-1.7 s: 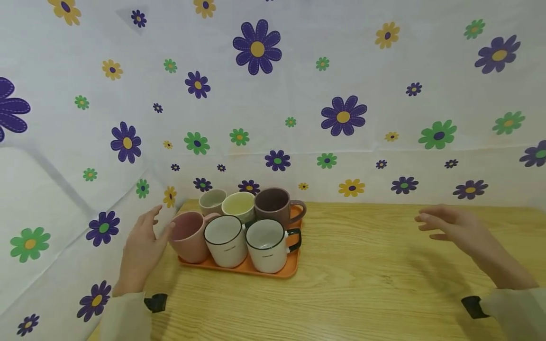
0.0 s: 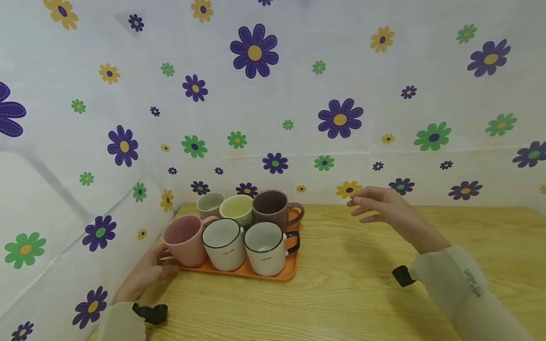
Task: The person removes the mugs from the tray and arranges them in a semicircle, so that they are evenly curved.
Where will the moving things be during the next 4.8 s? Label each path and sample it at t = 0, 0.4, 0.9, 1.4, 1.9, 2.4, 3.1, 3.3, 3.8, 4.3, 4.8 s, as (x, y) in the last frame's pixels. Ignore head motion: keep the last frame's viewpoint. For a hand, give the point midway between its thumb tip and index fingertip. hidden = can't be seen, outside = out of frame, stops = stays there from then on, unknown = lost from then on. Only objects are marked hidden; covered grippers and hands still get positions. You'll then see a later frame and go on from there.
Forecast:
white mug with black rim and handle: (265, 250) (265, 250) (265, 250) (265, 250) (265, 250) (265, 250) (265, 250) (265, 250) (265, 249) (265, 245) (277, 236)
right hand: (351, 198) (335, 199) (323, 205) (314, 206) (304, 211) (298, 217) (286, 227) (285, 232) (287, 237) (288, 234) (299, 227)

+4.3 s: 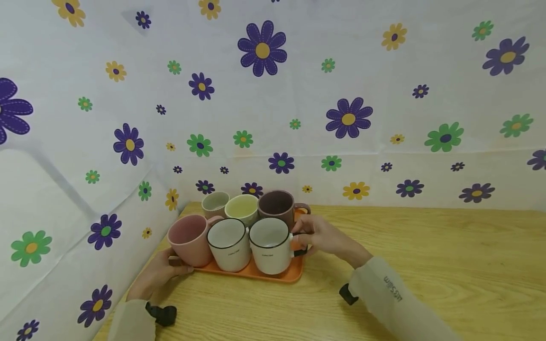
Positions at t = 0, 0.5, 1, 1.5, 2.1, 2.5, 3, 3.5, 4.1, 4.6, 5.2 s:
white mug with black rim and handle: (271, 246) (283, 237) (298, 230) (311, 229) (323, 229) (330, 231) (338, 237) (346, 240) (349, 244) stops
right hand: (294, 236) (306, 228) (321, 224) (334, 222) (345, 223) (352, 225) (361, 230) (368, 234) (372, 238) (368, 223) (351, 195)

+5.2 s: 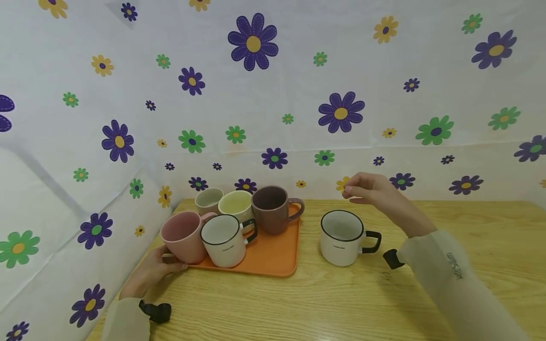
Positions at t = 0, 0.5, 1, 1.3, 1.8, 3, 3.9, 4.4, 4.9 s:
right hand: (343, 189) (324, 190) (303, 194) (293, 200) (282, 209) (262, 219) (257, 226) (247, 239) (244, 235)

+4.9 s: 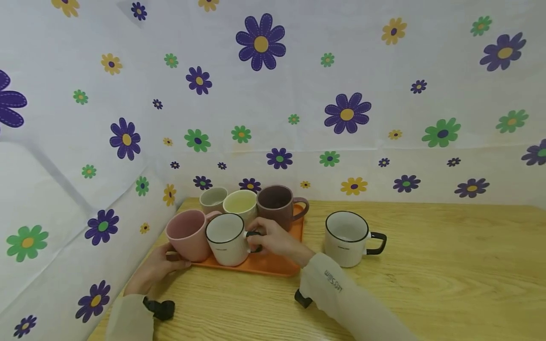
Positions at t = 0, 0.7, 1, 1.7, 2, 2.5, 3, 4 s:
white mug with black rim and handle: (228, 240) (229, 240) (232, 240) (240, 239) (242, 239) (245, 234) (259, 216) (285, 207)
right hand: (249, 234) (249, 232) (251, 232) (261, 231) (263, 229) (269, 223) (282, 209) (310, 198)

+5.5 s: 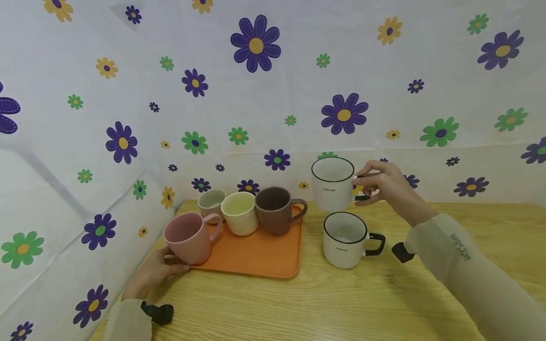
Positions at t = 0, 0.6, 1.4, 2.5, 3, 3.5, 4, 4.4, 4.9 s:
white mug with black rim and handle: (333, 184) (349, 186) (360, 199) (358, 212) stops
right hand: (354, 179) (371, 182) (381, 196) (376, 213) (374, 215) (379, 206) (372, 181) (351, 172) (321, 167)

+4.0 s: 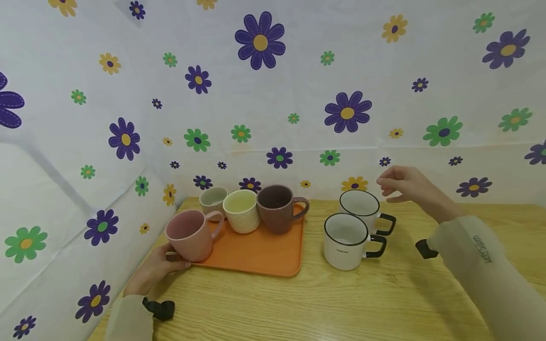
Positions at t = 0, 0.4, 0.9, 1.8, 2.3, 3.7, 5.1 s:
right hand: (375, 180) (354, 170) (324, 165) (274, 189) (256, 201) (227, 216) (214, 224)

